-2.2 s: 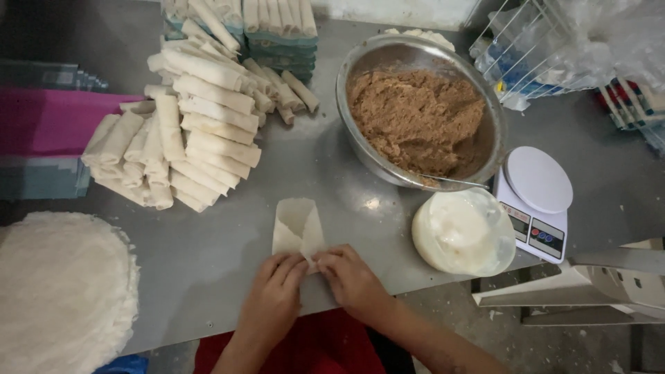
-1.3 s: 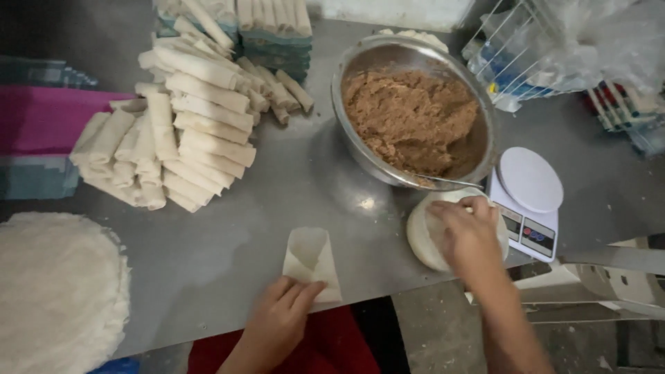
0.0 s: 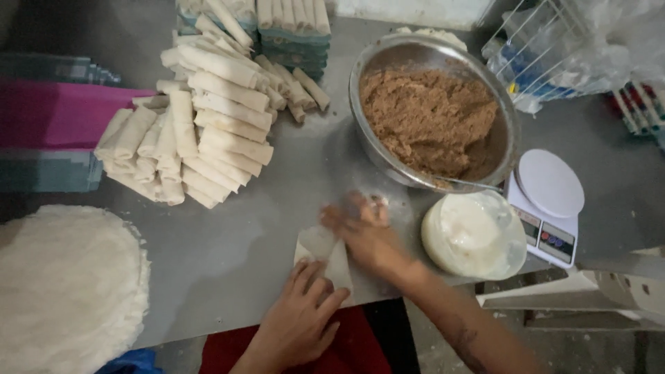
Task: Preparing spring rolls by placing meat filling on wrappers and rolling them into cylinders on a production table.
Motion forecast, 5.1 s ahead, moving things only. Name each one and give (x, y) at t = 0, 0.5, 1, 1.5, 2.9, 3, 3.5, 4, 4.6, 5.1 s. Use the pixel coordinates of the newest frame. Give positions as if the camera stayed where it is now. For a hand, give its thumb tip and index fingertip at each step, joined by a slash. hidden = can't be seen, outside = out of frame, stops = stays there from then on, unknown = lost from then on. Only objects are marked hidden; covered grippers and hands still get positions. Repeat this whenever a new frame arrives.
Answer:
spring roll: (321, 264) (323, 264) (321, 269) (323, 263) (327, 254) (327, 248) (324, 229) (319, 251) (124, 142) (125, 132)
left hand: (340, 321)/(347, 292) (338, 318)/(345, 293) (304, 307)/(324, 291) (315, 291)/(320, 292) (306, 254)/(312, 248) (306, 252)/(311, 247) (317, 246)/(315, 215) (302, 262)/(306, 237) (132, 168)/(122, 165) (130, 274)/(109, 276)
right hand: (345, 240)/(319, 221) (359, 254)/(335, 235) (344, 296)/(342, 293) (340, 293)/(338, 285) (341, 251)/(345, 255) (341, 247)/(345, 248) (331, 241)/(329, 224) (334, 256)/(325, 223) (310, 277)/(313, 248) (297, 284)/(293, 272)

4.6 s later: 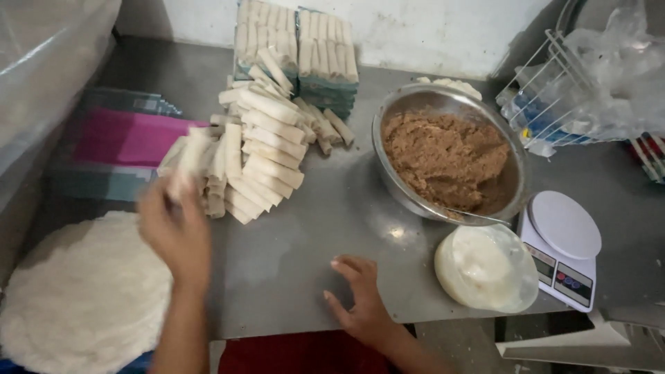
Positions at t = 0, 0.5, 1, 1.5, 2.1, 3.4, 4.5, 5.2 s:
spring roll wrapper: hidden (91, 291) (278, 292) (314, 265) (313, 261) (312, 291) (334, 306) (322, 273)
thin round wrapper: hidden hidden hidden hidden hidden (287, 304) (147, 269) (147, 269)
metal fork: (478, 216) (478, 216) (478, 216) (478, 216) (478, 216) (478, 216) (478, 216) (462, 205)
left hand: (191, 182)/(183, 179) (169, 276)/(153, 275) (210, 287)/(217, 281) (263, 308)/(245, 276) (294, 322)/(259, 285) (258, 300)/(276, 272) (316, 267)/(316, 257) (322, 319)/(329, 312)
right hand: (326, 294)/(331, 266) (313, 300)/(311, 288) (317, 277)/(323, 240) (320, 331)/(315, 316) (298, 323)/(304, 320) (333, 281)/(317, 272) (358, 274)/(366, 264) (489, 221)/(478, 218)

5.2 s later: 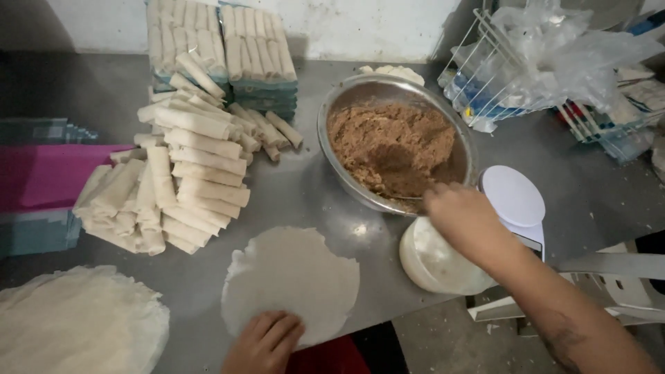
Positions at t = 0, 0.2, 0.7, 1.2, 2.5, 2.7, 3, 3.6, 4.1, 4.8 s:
metal fork: (418, 198) (416, 196) (412, 191) (343, 298) (367, 303) (433, 194) (455, 206) stops
left hand: (296, 338)/(303, 329) (291, 351)/(298, 336) (296, 344)/(297, 340) (295, 341)/(290, 338) (296, 362)/(296, 355) (299, 363)/(297, 355) (296, 363)/(296, 355) (300, 361)/(299, 354) (302, 358)/(300, 352) (285, 307)/(293, 299)
right hand: (446, 210)/(435, 208) (435, 193)/(432, 203) (435, 191)/(420, 188) (371, 290)/(354, 292) (407, 294)/(380, 296) (470, 222)/(454, 208) (409, 214)/(404, 207) (370, 222)/(373, 214) (339, 286)/(323, 292) (311, 318)/(306, 300)

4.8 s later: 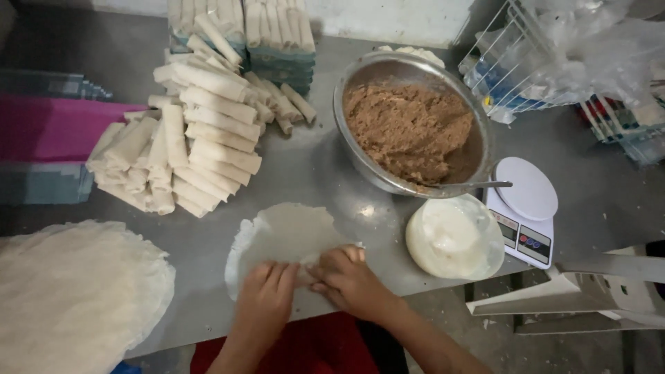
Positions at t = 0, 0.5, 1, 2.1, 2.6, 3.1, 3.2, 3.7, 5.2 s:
spring roll wrapper: (294, 249) (293, 248) (305, 246) (294, 230) (297, 255) (305, 271) (305, 272) (306, 274) (298, 255)
left hand: (289, 276)/(297, 269) (274, 293)/(283, 271) (281, 290)/(294, 270) (288, 252)/(292, 247) (269, 288)/(292, 258) (288, 282)/(297, 271) (282, 290)/(295, 277) (284, 293)/(293, 282) (274, 267)/(290, 256)
right hand: (314, 289)/(310, 271) (326, 278)/(322, 265) (341, 276)/(329, 264) (312, 252)/(309, 243) (312, 271)/(310, 266) (363, 261)/(362, 250) (397, 256)/(421, 222) (308, 307)/(300, 252) (318, 264)/(304, 254)

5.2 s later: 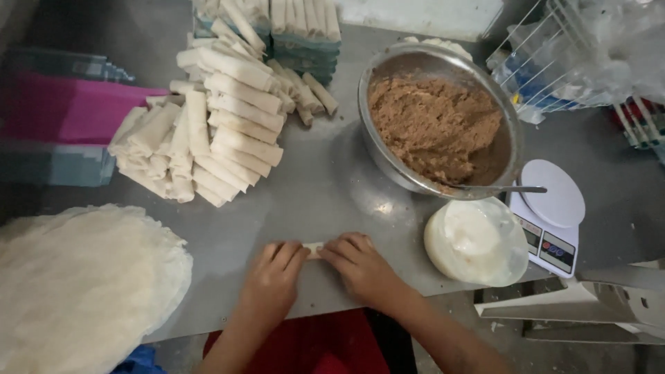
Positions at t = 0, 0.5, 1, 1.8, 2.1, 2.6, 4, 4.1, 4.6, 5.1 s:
spring roll wrapper: (313, 250) (324, 257) (320, 266) (161, 123) stops
spring roll wrapper: hidden hidden hidden (59, 297) (163, 267) (300, 266) (305, 253) (304, 254) (309, 264) (317, 280)
left hand: (288, 262)/(305, 251) (286, 266)/(311, 248) (294, 278)/(301, 255) (190, 273)/(163, 269) (199, 286)/(202, 291) (215, 253)/(237, 243) (280, 308)/(258, 272) (279, 308)/(258, 272) (254, 297)/(242, 256) (275, 308)/(272, 255)
right hand: (333, 261)/(320, 250) (325, 255)/(313, 247) (324, 274)/(314, 265) (326, 280)/(319, 269) (296, 285)/(294, 253) (325, 255)/(323, 232) (285, 312)/(280, 306) (291, 305)/(284, 304) (342, 266)/(333, 262) (315, 281)/(301, 271)

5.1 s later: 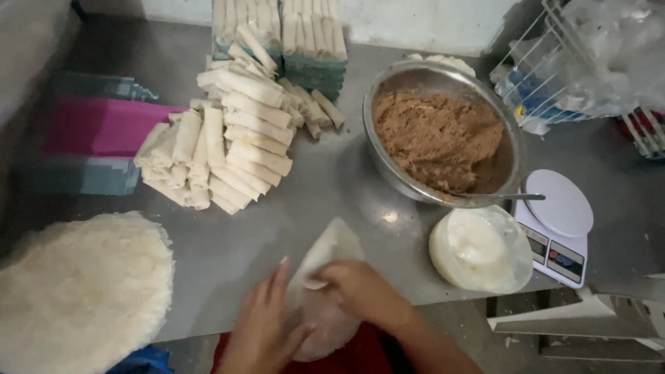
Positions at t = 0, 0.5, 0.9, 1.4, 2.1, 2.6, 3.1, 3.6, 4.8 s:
spring roll wrapper: (327, 291) (301, 293) (325, 252) (338, 305) (320, 262) stops
thin round wrapper: hidden hidden (200, 290) (133, 261) stops
metal fork: (501, 196) (501, 196) (501, 196) (501, 196) hidden hidden (392, 250) (372, 297) (379, 285)
left hand: (286, 318)/(284, 266) (248, 288)/(252, 262) (133, 274)/(127, 284) (277, 306)/(251, 231) (339, 321)/(341, 307) unknown
right hand: (325, 291)/(312, 282) (346, 248)/(339, 243) (375, 219)/(389, 243) (344, 269)/(333, 262) (511, 200)/(509, 202) (439, 126)/(439, 131) (447, 262)/(410, 261) (410, 309)/(393, 306) (411, 287)/(382, 285)

